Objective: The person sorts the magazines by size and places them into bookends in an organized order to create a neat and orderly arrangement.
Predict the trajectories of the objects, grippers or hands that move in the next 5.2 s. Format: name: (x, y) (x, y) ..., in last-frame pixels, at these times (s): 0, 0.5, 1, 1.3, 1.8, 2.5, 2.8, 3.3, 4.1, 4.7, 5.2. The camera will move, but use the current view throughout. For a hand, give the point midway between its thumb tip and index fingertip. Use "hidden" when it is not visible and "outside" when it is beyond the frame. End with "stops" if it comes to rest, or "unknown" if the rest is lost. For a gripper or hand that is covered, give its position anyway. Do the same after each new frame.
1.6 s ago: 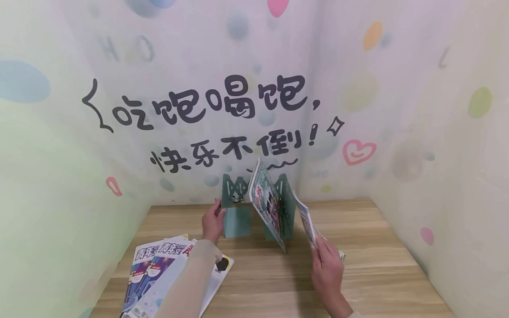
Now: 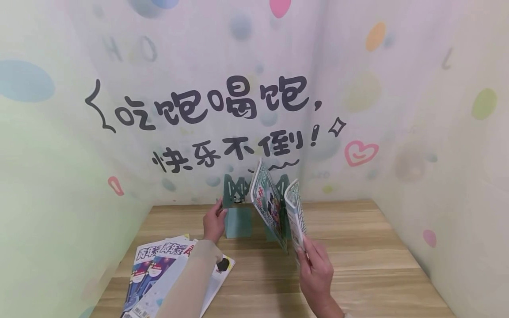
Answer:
green illustrated magazine: (296, 222) (293, 223) (284, 231) (284, 229) (284, 220) (286, 217) (285, 214) (284, 211) (285, 206) (288, 213) (288, 214)
right hand: (299, 243) (298, 244) (296, 244) (296, 241) (295, 233) (296, 227) (294, 223) (294, 221) (295, 215) (298, 219) (296, 222)

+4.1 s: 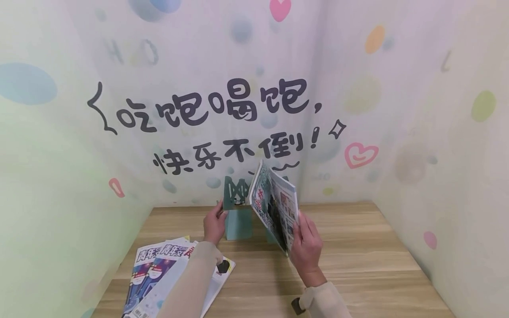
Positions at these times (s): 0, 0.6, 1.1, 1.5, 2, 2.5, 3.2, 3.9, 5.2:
green illustrated magazine: (285, 208) (288, 215) (288, 215) (285, 210) (285, 210) (283, 207) (279, 206) (271, 206) (272, 206)
right hand: (295, 217) (298, 221) (296, 224) (294, 226) (293, 225) (291, 221) (290, 216) (279, 221) (279, 222)

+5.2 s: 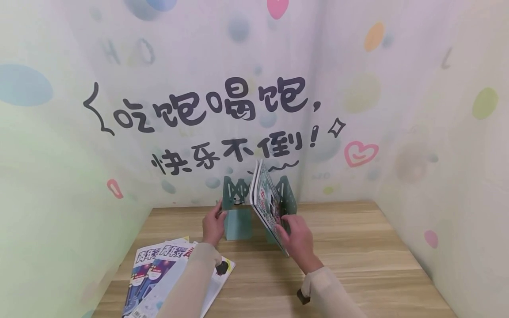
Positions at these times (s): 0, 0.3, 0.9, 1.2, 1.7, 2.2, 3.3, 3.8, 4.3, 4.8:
left hand: (223, 204) (223, 204) (223, 204) (223, 204) (223, 204) (223, 204) (225, 206) (226, 216) (221, 224) (214, 236)
right hand: (278, 222) (282, 215) (288, 205) (287, 205) (288, 203) stops

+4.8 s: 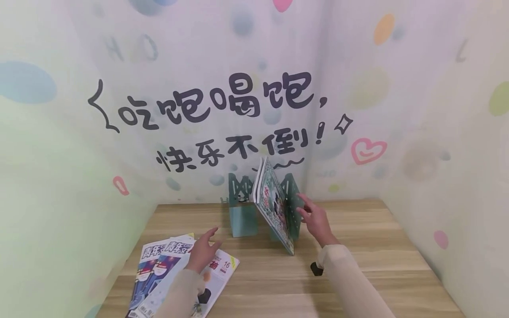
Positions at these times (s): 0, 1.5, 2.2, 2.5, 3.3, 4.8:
left hand: (218, 234) (208, 256) (210, 256) (209, 256) (207, 257) (194, 264)

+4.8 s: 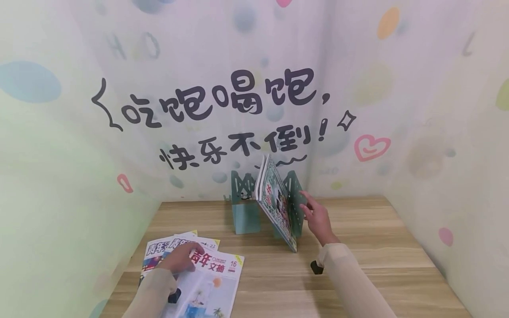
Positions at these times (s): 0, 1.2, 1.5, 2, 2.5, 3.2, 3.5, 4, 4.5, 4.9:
white magazine with red title: (208, 287) (220, 281) (225, 279) (228, 277) (232, 267) (237, 250) (240, 243) (244, 237) (245, 228) (244, 222)
left hand: (198, 261) (211, 251) (214, 246) (216, 244) (218, 235) (219, 223) (220, 219) (222, 215) (222, 211) (221, 211)

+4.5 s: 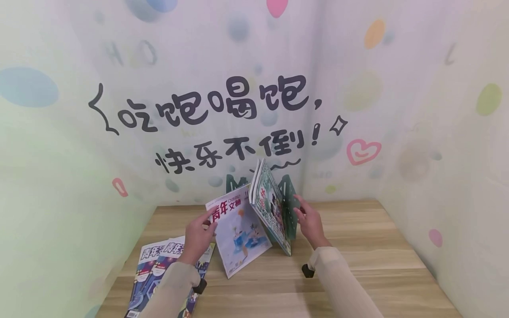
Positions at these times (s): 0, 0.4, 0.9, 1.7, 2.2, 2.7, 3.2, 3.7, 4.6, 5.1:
white magazine with red title: (239, 231) (238, 225) (238, 220) (240, 215) (242, 213) (243, 211) (245, 210) (247, 207) stops
left hand: (216, 214) (216, 213) (216, 214) (220, 214) (222, 212) (226, 209) (231, 208) (234, 206) (235, 204) (236, 211)

